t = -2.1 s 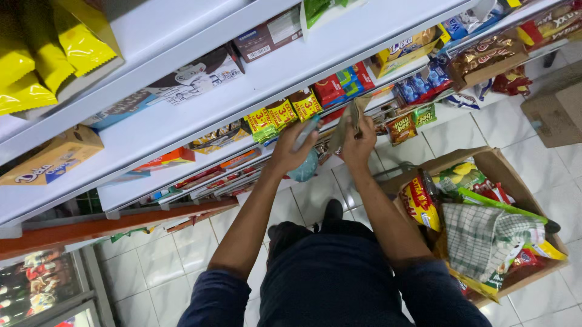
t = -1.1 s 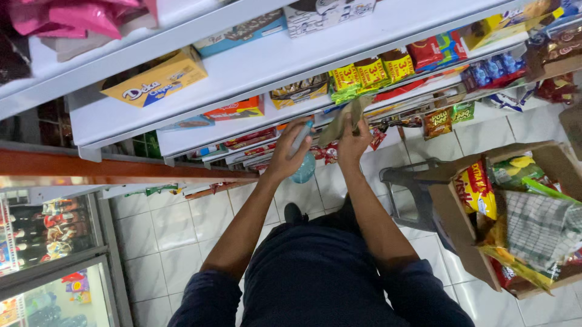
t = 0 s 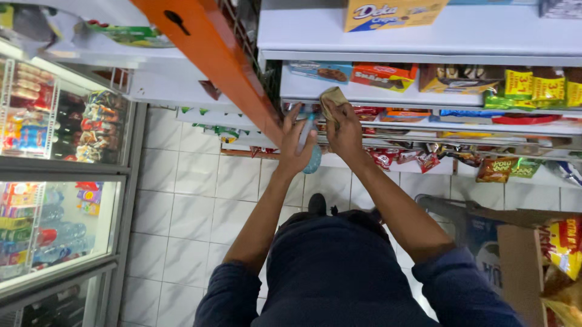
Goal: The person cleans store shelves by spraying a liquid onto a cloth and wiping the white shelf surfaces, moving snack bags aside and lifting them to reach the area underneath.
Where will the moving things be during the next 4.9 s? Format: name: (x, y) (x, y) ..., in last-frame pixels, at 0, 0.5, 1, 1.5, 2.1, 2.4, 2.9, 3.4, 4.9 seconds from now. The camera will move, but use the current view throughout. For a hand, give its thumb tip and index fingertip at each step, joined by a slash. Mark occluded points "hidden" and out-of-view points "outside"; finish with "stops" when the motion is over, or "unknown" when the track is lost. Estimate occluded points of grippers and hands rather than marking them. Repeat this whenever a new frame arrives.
blue spray bottle: (310, 150) (268, 146) (265, 152) (267, 152) (300, 151) (307, 152) (296, 147) (352, 149) (516, 169)
tan wiping cloth: (333, 103) (279, 102) (276, 95) (304, 100) (348, 104) (384, 105) (301, 107) (407, 121) (543, 143)
left hand: (315, 131)/(313, 121) (263, 123)/(267, 117) (260, 122)/(266, 117) (261, 123)/(266, 119) (304, 133)/(302, 118) (311, 133)/(311, 124) (293, 126)/(295, 118) (361, 132)/(364, 118) (535, 162)/(539, 147)
right hand: (329, 118)/(326, 99) (291, 120)/(276, 103) (273, 113)/(265, 97) (301, 108)/(297, 94) (346, 114)/(345, 106) (379, 115)/(380, 109) (306, 124)/(293, 107) (424, 133)/(430, 116) (561, 138)/(571, 140)

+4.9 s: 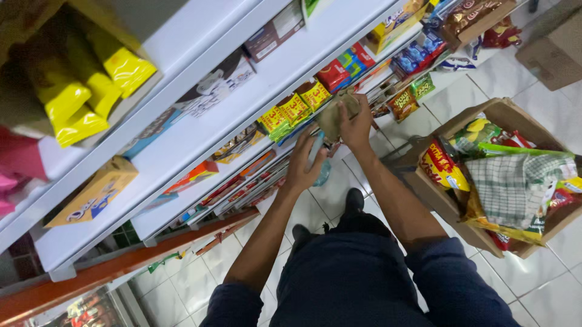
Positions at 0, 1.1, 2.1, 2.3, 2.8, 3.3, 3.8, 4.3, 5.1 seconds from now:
blue spray bottle: (320, 163) (346, 150) (313, 176) (291, 193) (236, 247) (199, 270) (186, 285) (206, 297) (175, 307)
tan wiping cloth: (335, 114) (368, 101) (344, 117) (312, 136) (252, 183) (203, 219) (217, 245) (221, 261) (180, 270)
left hand: (325, 149)/(320, 133) (351, 137)/(351, 130) (316, 160)/(312, 150) (295, 178)/(290, 167) (234, 232)/(232, 220) (193, 256)/(193, 246) (181, 266)/(175, 254) (206, 273)/(210, 263) (168, 281)/(169, 271)
right hand: (341, 102)/(349, 97) (369, 108)/(370, 97) (347, 119)/(349, 105) (318, 142)/(318, 126) (251, 190)/(249, 177) (205, 225)/(198, 212) (220, 238)/(212, 229) (216, 255)/(209, 249) (159, 246)/(153, 242)

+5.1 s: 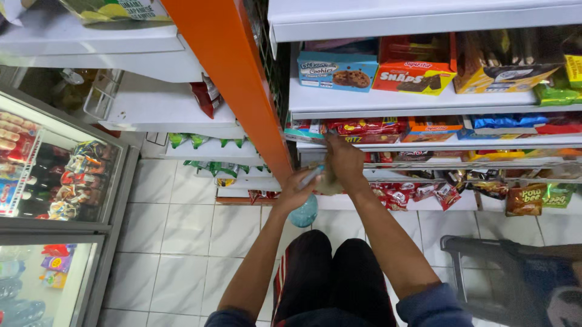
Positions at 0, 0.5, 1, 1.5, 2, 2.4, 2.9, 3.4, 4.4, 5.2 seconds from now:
blue spray bottle: (305, 203) (321, 208) (349, 221) (420, 280) outside outside outside outside outside outside
tan wiping cloth: (329, 177) (349, 182) (380, 210) (441, 268) outside outside outside outside outside outside
left hand: (319, 178)/(321, 170) (333, 186)/(339, 181) (363, 198)/(370, 192) (467, 272)/(475, 265) outside outside outside outside outside outside
right hand: (330, 144)/(328, 136) (348, 176)/(356, 160) (392, 207)/(401, 208) (485, 278)/(478, 272) outside outside outside outside outside outside

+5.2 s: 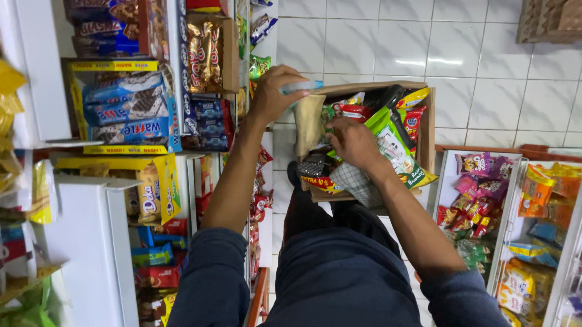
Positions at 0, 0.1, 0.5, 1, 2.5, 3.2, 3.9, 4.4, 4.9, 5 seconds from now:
blue spray bottle: (296, 89) (301, 87) (330, 83) (325, 68) stops
green and white checkered towel: (356, 182) (355, 181) (354, 187) (355, 169) (368, 143) (393, 143) (385, 162) (383, 157) (394, 142) (397, 145)
left hand: (307, 94)/(306, 80) (307, 93)/(308, 82) (314, 94)/(329, 94) (326, 106)/(324, 93) (326, 154)/(325, 142) (360, 154)/(362, 137) (368, 180)/(379, 164) (347, 174)/(368, 154) (367, 177)/(324, 155) (362, 176)/(328, 157)
right hand: (329, 135)/(330, 126) (329, 135)/(330, 127) (329, 135)/(330, 125) (353, 151)/(371, 125) (423, 146)/(423, 135) (452, 162)/(465, 149) (478, 227)/(455, 214) (443, 143)/(429, 142) (457, 134)/(461, 129) (464, 139)/(473, 127)

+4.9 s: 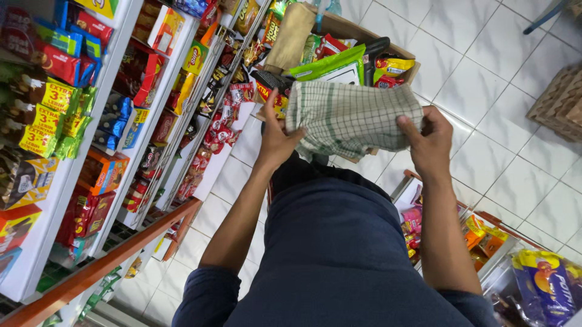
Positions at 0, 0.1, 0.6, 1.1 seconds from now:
green and white checkered towel: (350, 118) (350, 119) (356, 143) (353, 126)
left hand: (306, 131)/(276, 90) (301, 125)/(276, 89) (309, 143)/(304, 131) (341, 125)/(341, 116)
right hand: (399, 117)/(405, 115) (401, 118)/(413, 110) (402, 151)/(412, 143) (343, 143)/(360, 138)

